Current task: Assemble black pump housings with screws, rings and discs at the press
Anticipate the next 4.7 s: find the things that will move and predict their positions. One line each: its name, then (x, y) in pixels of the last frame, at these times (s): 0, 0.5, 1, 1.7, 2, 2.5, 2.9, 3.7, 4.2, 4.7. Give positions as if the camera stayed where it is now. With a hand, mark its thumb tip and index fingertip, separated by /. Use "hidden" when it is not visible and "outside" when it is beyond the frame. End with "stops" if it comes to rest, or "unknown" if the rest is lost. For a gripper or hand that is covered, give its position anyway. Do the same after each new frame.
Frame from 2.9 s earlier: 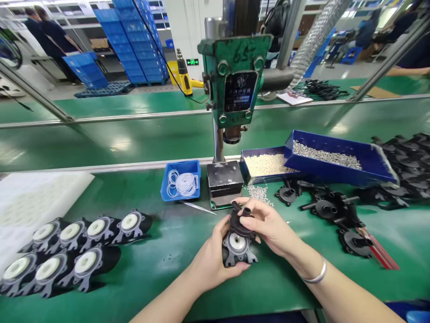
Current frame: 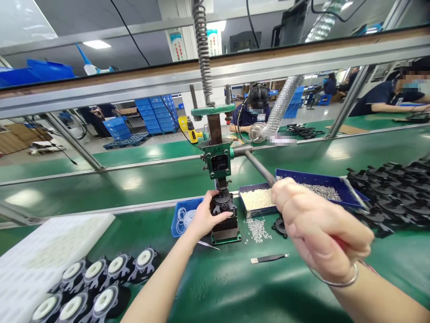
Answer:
black pump cover with spout: (222, 198) (223, 195) (225, 238) (243, 279) (243, 281) (246, 277) stops
black pump housing with white rotor: (222, 208) (223, 205) (228, 251) (246, 297) (247, 297) (250, 294) stops
press lever with red knob: (270, 178) (270, 177) (277, 76) (245, 120) stops
pinch of small silver screws: hidden hidden hidden hidden hidden (280, 181) (248, 233) (240, 244) (252, 252) (248, 254)
left hand: (230, 213)/(219, 194) (231, 210)/(221, 192) (228, 251)/(224, 228) (244, 291)/(242, 268) (243, 291)/(242, 268) (247, 293)/(243, 266) (239, 259)/(236, 242) (228, 256)/(234, 249) (229, 283)/(238, 283) (239, 271)/(243, 262)
right hand: (302, 232)/(297, 244) (300, 237)/(297, 251) (312, 76)/(271, 69) (283, 184)/(285, 183) (284, 180)/(288, 182) (280, 176)/(282, 180) (250, 231)/(250, 235) (244, 243)/(244, 250) (254, 253)/(255, 258) (252, 256)/(251, 262)

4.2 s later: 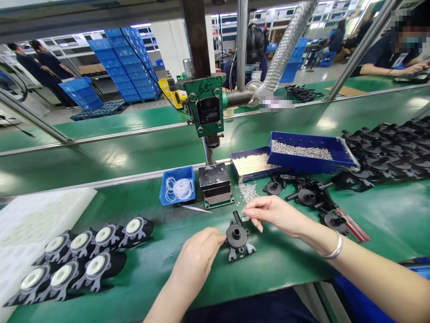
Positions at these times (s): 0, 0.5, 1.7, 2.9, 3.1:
pinch of small silver screws: (244, 214) (240, 215) (246, 201) (243, 220) (246, 217)
left hand: (221, 241)/(229, 241) (231, 231)/(235, 223) (228, 218)/(232, 216) (234, 218)/(237, 217) (230, 233)/(234, 235)
right hand: (246, 214)/(246, 218) (244, 217)/(242, 223) (249, 201)/(249, 210) (248, 219)/(245, 216) (247, 216)/(252, 217)

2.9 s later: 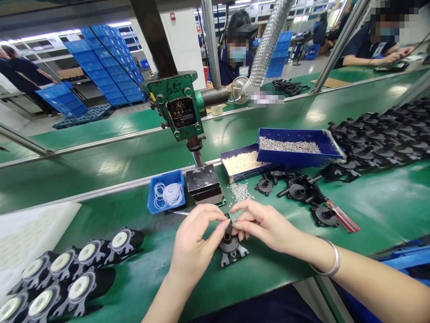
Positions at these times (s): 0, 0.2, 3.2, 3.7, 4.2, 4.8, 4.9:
thin white shaft: hidden hidden hidden hidden hidden (358, 114) (341, 127)
small cream washer: hidden hidden hidden hidden hidden (254, 175) (258, 193)
left hand: (222, 223)/(225, 223) (219, 240)/(224, 241) unknown
right hand: (236, 223)/(234, 220) (236, 220)/(242, 220) (381, 148)/(379, 139) unknown

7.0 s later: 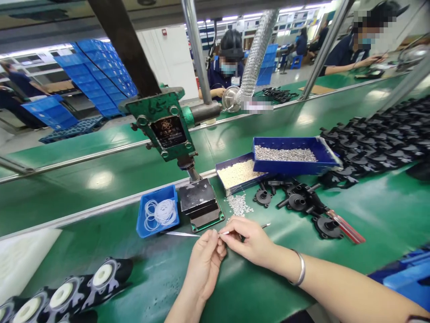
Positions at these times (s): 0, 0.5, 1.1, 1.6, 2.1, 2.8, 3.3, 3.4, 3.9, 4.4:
black pump cover with spout: (298, 201) (298, 201) (289, 199) (216, 239) (212, 237) (211, 236) (222, 233) (223, 230) (231, 244) (237, 221)
black pump housing with white rotor: (106, 276) (106, 276) (106, 276) (106, 276) (106, 276) (106, 276) (106, 276) (106, 276) (135, 281) (167, 285)
thin white shaft: (220, 235) (254, 221) (298, 203) (218, 294) (213, 239) (216, 242) (226, 252) (228, 254) (224, 271) (229, 242)
left hand: (217, 232)/(218, 243) (227, 254)/(222, 233) (239, 250)/(240, 242) (200, 230)/(212, 218) (195, 230)/(206, 218) (209, 245)/(211, 222) (219, 244)/(219, 221) (222, 248)/(227, 228) (140, 287)/(137, 245) (184, 291)/(176, 247)
right hand: (223, 237)/(220, 239) (260, 222)/(258, 229) (300, 212)/(298, 217) (222, 297)/(223, 301) (220, 242)/(217, 246) (222, 244)/(228, 255) (224, 240)/(222, 225) (229, 239)/(220, 220) (229, 243)/(219, 244) (234, 219)/(227, 214)

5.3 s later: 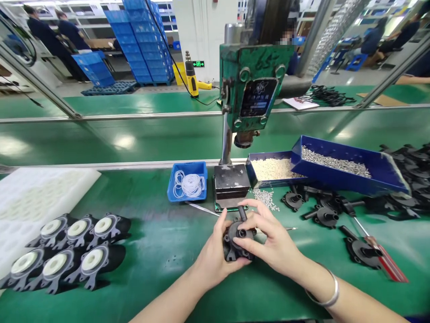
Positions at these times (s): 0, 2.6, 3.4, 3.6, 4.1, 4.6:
press lever with red knob: hidden (393, 124) outside stops
black pump cover with spout: (241, 235) (236, 165) (242, 245) (244, 245) (245, 245) (248, 246)
black pump housing with white rotor: (235, 249) (237, 177) (246, 263) (249, 263) stops
pinch of small silver screws: hidden hidden hidden hidden (320, 144) (294, 185)
left hand: (246, 260)/(224, 210) (246, 182)/(232, 160) (250, 264)/(241, 236) (251, 260)/(244, 236) (250, 251)/(246, 232) (245, 239)/(239, 217)

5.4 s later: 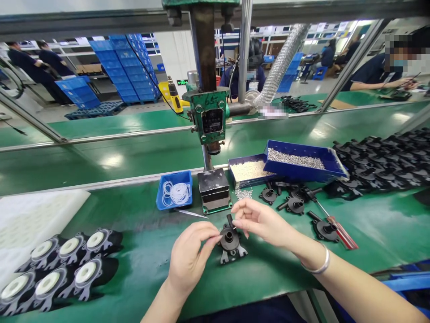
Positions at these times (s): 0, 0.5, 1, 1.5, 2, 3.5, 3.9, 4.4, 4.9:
pinch of small silver screws: (233, 223) (235, 229) (236, 231) hidden hidden hidden hidden hidden hidden
pinch of small silver screws: hidden hidden hidden hidden (289, 154) (232, 213) (235, 210) (235, 246) hidden
left hand: (214, 238)/(218, 236) (214, 242)/(217, 244) (218, 250)/(220, 237) (216, 252)/(220, 244) (210, 242)/(210, 230) (226, 227)/(237, 221) (223, 221)/(227, 222) (222, 228)/(228, 225) (213, 239)/(228, 229)
right hand: (235, 225)/(234, 218) (241, 232)/(233, 226) (246, 237)/(234, 232) (286, 161)/(287, 161) (287, 155)/(288, 158) (234, 215)/(234, 218) (237, 210)/(237, 213) (240, 248)/(236, 250) (245, 261)/(226, 260)

